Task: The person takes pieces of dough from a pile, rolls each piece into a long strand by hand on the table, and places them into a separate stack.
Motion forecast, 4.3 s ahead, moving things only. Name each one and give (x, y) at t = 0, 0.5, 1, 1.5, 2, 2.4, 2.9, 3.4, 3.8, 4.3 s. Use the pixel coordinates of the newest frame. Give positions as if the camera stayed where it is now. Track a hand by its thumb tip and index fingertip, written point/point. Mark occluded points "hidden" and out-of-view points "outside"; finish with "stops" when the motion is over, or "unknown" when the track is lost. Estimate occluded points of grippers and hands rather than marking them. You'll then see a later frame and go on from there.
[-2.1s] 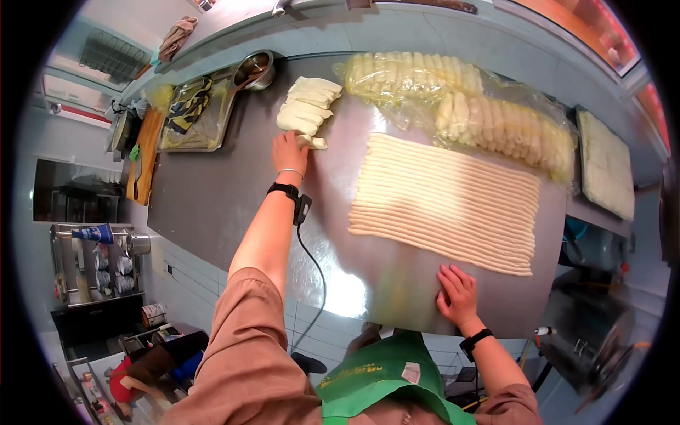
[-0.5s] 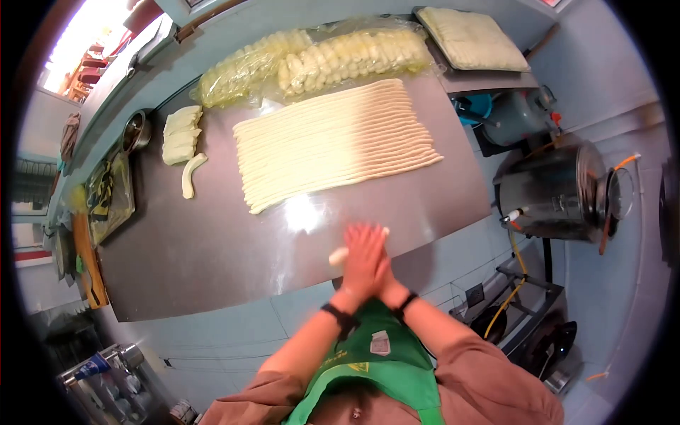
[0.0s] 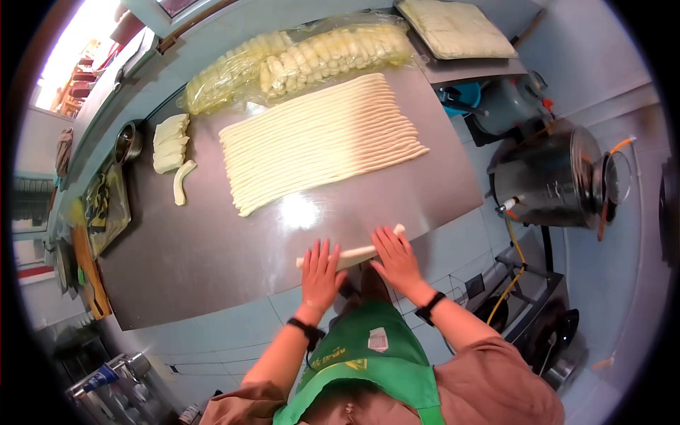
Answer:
pale dough piece: (352, 255) (353, 256) (343, 266) (350, 259) (348, 240) (347, 248) (349, 248) (347, 240) (334, 190) (333, 189)
left hand: (344, 269)/(338, 240) (311, 274)/(300, 251) (339, 281)/(326, 252) (344, 270)/(333, 241) (304, 253)/(289, 227) (275, 263)/(256, 242) (264, 259)/(245, 238) (259, 268)/(256, 263) (239, 219)/(235, 216) (252, 205)/(260, 209)
right hand: (374, 253)/(374, 227) (401, 241)/(407, 216) (351, 279)/(344, 254) (366, 264)/(361, 239) (389, 232)/(387, 204) (417, 224)/(420, 196) (428, 203)/(432, 178) (437, 212)/(438, 207) (423, 158)/(424, 153) (400, 169)/(394, 164)

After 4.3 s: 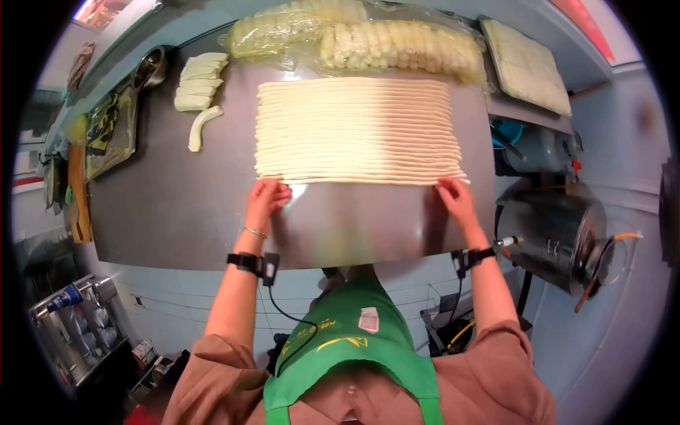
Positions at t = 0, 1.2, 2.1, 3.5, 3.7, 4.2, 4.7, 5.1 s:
pale dough piece: (199, 124) (225, 135) (345, 250) (365, 241) (364, 233) (361, 239) (371, 244) (373, 241)
left hand: (276, 177)/(282, 182) (235, 138)/(230, 137) (327, 253)/(325, 227) (320, 222)/(313, 195) (360, 238)/(356, 207) (327, 246)/(324, 219) (296, 252)/(289, 224) (277, 248)/(266, 224)
right hand: (435, 188)/(431, 181) (363, 212)/(351, 194) (329, 252)/(327, 228) (412, 224)/(429, 204) (361, 232)/(368, 207) (391, 248)/(401, 224) (431, 255)/(444, 233) (443, 251)/(458, 231)

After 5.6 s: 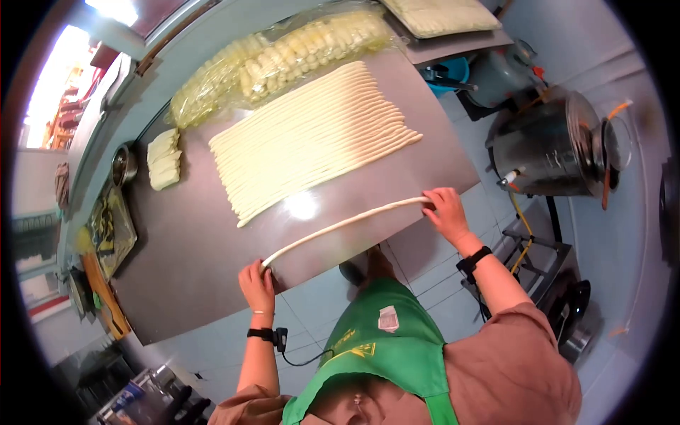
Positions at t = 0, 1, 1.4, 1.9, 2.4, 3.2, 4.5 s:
pale dough piece: (343, 222) (334, 183) (330, 183) stops
pale dough piece: (165, 182) (165, 182) (165, 182) (165, 182) (169, 182) (164, 181) (326, 239)
left hand: (265, 268)/(257, 258) (249, 212)/(258, 210) (289, 186)/(299, 187) (183, 206)/(185, 208) (160, 172)/(150, 184) (158, 183)/(160, 184) (311, 248)/(301, 232)
right hand: (427, 208)/(427, 193) (415, 147)/(408, 142) (359, 183)/(347, 176) (363, 202)/(349, 185) (366, 204)/(352, 185) unknown

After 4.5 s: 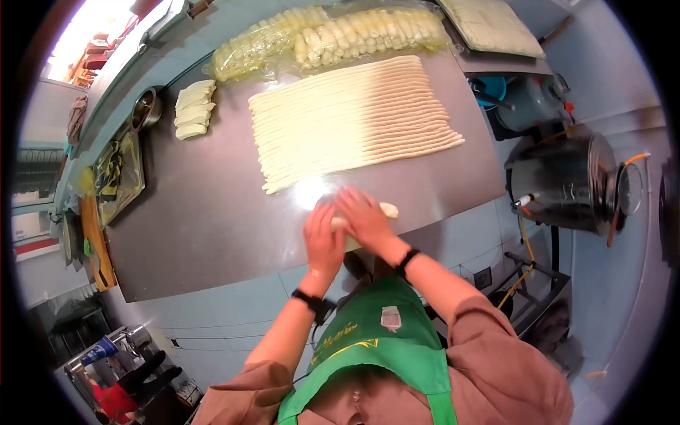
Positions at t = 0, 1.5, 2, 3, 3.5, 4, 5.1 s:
pale dough piece: (361, 217) (374, 208) (374, 217) (380, 223) (375, 224) (371, 219) (357, 170)
left hand: (341, 225)/(335, 206) (313, 229)/(300, 204) (376, 219)/(365, 190) (304, 248)/(289, 223) (283, 239)/(265, 217) (277, 249)/(271, 241) (333, 179)/(338, 181)
right hand: (344, 224)/(339, 197) (426, 196)/(436, 170) (373, 216)/(371, 190) (449, 217)/(455, 191) (461, 193)/(469, 170) (465, 201)/(466, 192) (417, 181)/(408, 175)

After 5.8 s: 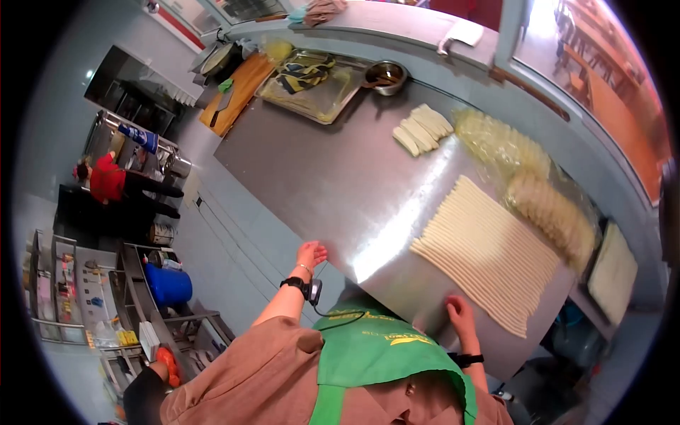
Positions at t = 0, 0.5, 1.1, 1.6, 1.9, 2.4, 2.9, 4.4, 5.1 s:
pale dough piece: (406, 141) (406, 141) (405, 140) (398, 129) (328, 138) (324, 199) (330, 191) (336, 196) (320, 215)
left hand: (318, 239)/(321, 239) (299, 168)/(305, 172) (293, 167)/(297, 170) (294, 166)/(297, 169) (295, 166)/(298, 169) (318, 174)/(321, 173) (323, 196)/(330, 179) (341, 185)/(348, 164) (300, 204)/(305, 182)
right hand: (448, 302)/(447, 296) (397, 206)/(401, 204) (416, 141)/(418, 147) (404, 134)/(412, 130) (340, 142)/(347, 139) (338, 179)/(348, 172) (330, 180)/(341, 165) (357, 185)/(372, 174) (344, 235)/(361, 223)

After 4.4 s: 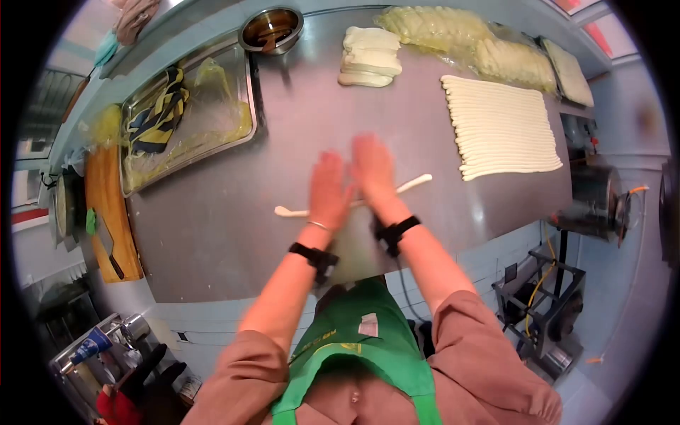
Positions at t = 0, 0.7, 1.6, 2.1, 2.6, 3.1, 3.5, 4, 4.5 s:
pale dough piece: (356, 203) (354, 239) (352, 242) (345, 233) (345, 232) (345, 238) (333, 227) (326, 243) (290, 146)
left hand: (345, 187)/(329, 157) (312, 252)/(294, 225) (250, 247)/(234, 229) (335, 247)/(323, 217) (277, 251)/(261, 226) (239, 256)/(223, 235) (236, 258)/(226, 242) (210, 240)/(213, 234) (186, 182)/(188, 178)
right hand: (360, 169)/(366, 143) (395, 230)/(402, 202) (439, 229)/(443, 205) (356, 237)/(352, 210) (413, 224)/(415, 199) (449, 227)/(453, 202) (453, 227)/(452, 209) (469, 199)/(468, 196) (422, 110)/(421, 109)

